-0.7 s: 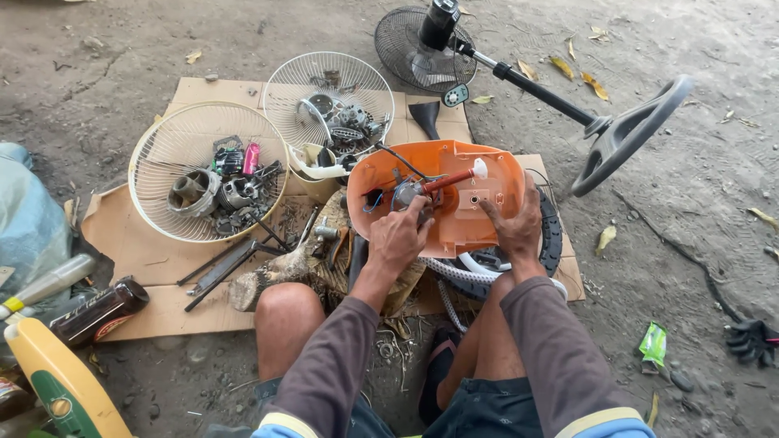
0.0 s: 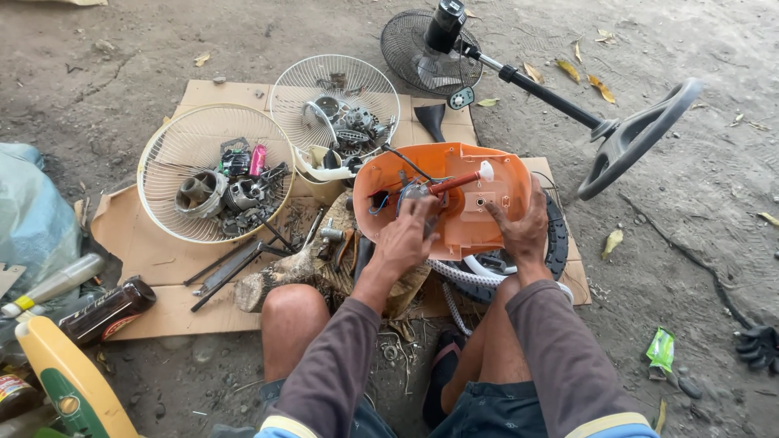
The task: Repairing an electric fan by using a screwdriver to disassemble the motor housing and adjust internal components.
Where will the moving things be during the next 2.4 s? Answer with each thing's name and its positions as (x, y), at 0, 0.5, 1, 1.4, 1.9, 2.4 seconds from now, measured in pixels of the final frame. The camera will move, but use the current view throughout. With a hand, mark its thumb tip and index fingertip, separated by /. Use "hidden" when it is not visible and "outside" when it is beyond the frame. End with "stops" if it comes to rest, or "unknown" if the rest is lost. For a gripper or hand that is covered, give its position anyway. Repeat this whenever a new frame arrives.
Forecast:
left hand: (435, 233)/(434, 202) (431, 237)/(434, 221) (441, 226)/(437, 209) (448, 215)/(432, 206) (437, 209)/(438, 201) (438, 211)/(435, 204)

